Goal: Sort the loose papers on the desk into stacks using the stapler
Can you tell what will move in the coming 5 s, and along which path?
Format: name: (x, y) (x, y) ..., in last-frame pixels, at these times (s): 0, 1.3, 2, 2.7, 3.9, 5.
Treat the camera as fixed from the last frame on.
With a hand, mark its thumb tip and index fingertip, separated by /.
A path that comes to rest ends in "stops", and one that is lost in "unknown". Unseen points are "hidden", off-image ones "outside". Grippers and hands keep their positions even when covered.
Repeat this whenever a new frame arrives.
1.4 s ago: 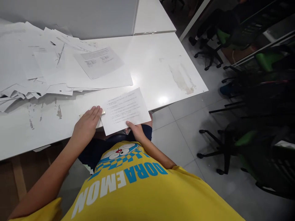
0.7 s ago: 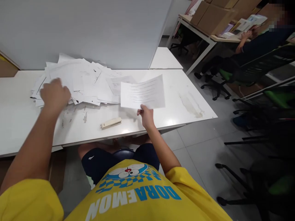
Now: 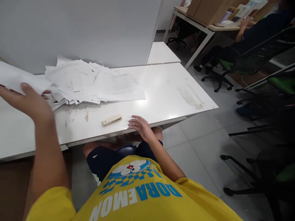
white sheet with faint print: (24, 80) (141, 118) (141, 116) (119, 90) hidden (122, 79)
white printed form: hidden hidden hidden hidden (112, 89) (142, 114)
left hand: (30, 82)/outside (120, 122)/(122, 116) (120, 120)/(123, 119) (64, 98)/(63, 97) (83, 81)/(79, 83) (114, 127)/(117, 114)
right hand: (134, 117)/(131, 116) (139, 124)/(141, 126) (141, 123)/(142, 124) (122, 97)/(123, 100) unknown

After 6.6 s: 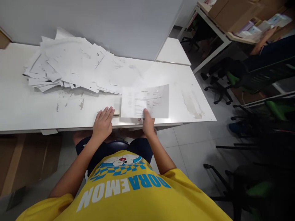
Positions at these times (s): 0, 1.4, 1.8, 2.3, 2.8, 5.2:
white printed form: (145, 102) (141, 78) (141, 78) (141, 78) (141, 78) hidden
white sheet with black edge marks: hidden (38, 44) (93, 84) (135, 114) (138, 117) (138, 82)
left hand: (109, 121)/(115, 109) (16, 32)/(16, 32) (67, 93)/(61, 91) (111, 110)/(110, 105) (114, 116)/(116, 108) unknown
right hand: (144, 107)/(143, 108) (131, 95)/(130, 94) (121, 119)/(115, 119) (126, 124)/(125, 130) (132, 125)/(132, 128) (133, 111)/(127, 110)

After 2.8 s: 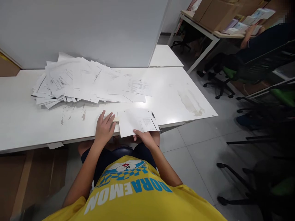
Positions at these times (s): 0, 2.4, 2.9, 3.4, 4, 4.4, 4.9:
white sheet with black edge marks: (138, 122) (135, 90) stops
white sheet with printed table: hidden hidden (108, 114) (135, 123) (133, 127) (134, 127) (134, 123)
right hand: (133, 130)/(134, 133) (132, 116)/(127, 117) (129, 128)/(122, 116) (137, 129)/(135, 130) (136, 131)/(133, 126) (138, 131)/(135, 125) (137, 128)/(135, 123)

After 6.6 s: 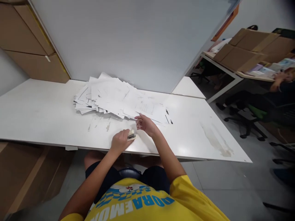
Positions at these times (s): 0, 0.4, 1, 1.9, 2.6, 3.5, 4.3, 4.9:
cream stapler: (129, 135) (131, 136) (130, 135) (129, 131) (132, 133) (130, 132) (121, 136) (119, 132)
blank white sheet: hidden hidden (105, 59) (155, 140) (155, 138) (166, 107) (154, 111) (154, 111)
left hand: (134, 137)/(130, 132) (134, 138)/(130, 134) (133, 136)/(129, 132) (134, 131)/(128, 125) (135, 136)/(134, 129) (133, 133)/(131, 127) (127, 135)/(122, 130) (125, 132)/(119, 128)
right hand: (139, 109)/(136, 116) (94, 104)/(95, 96) (118, 60)/(117, 70) (161, 158)/(154, 145) (157, 147)/(150, 140) (165, 118)/(162, 108) (94, 100)/(92, 92) (94, 96)/(94, 97)

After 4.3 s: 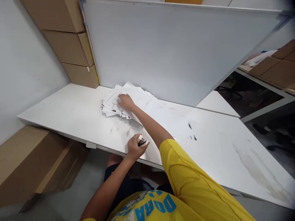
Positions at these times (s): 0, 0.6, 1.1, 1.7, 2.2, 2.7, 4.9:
cream stapler: (142, 141) (140, 137) (139, 135) (135, 128) (145, 137) (148, 140) (153, 145)
white sheet with faint text lines: hidden hidden (145, 74) (178, 146) (174, 151) (183, 152) (180, 126)
left hand: (148, 141)/(142, 135) (146, 138)/(140, 133) (144, 135)/(139, 133) (143, 128)/(137, 128) (152, 139)/(146, 132) (153, 144)/(151, 137) (158, 151)/(153, 141)
right hand: (119, 103)/(118, 96) (119, 100)/(119, 101) (156, 82)/(156, 85) (205, 161)/(204, 164) (177, 163)/(169, 155) (179, 153)/(171, 147) (185, 130)/(189, 135)

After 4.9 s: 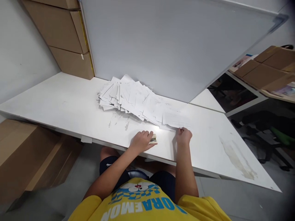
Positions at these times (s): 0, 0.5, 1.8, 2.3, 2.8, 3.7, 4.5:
white sheet with black rectangular border: hidden hidden hidden hidden (185, 133) (187, 146) (178, 143)
left hand: (156, 144)/(152, 135) (154, 151)/(156, 137) unknown
right hand: (180, 125)/(184, 128) (186, 140)/(176, 137) (152, 145)/(152, 133) (171, 143)/(165, 133) (198, 160)/(187, 144) (184, 167)/(187, 154) (176, 159)/(169, 148)

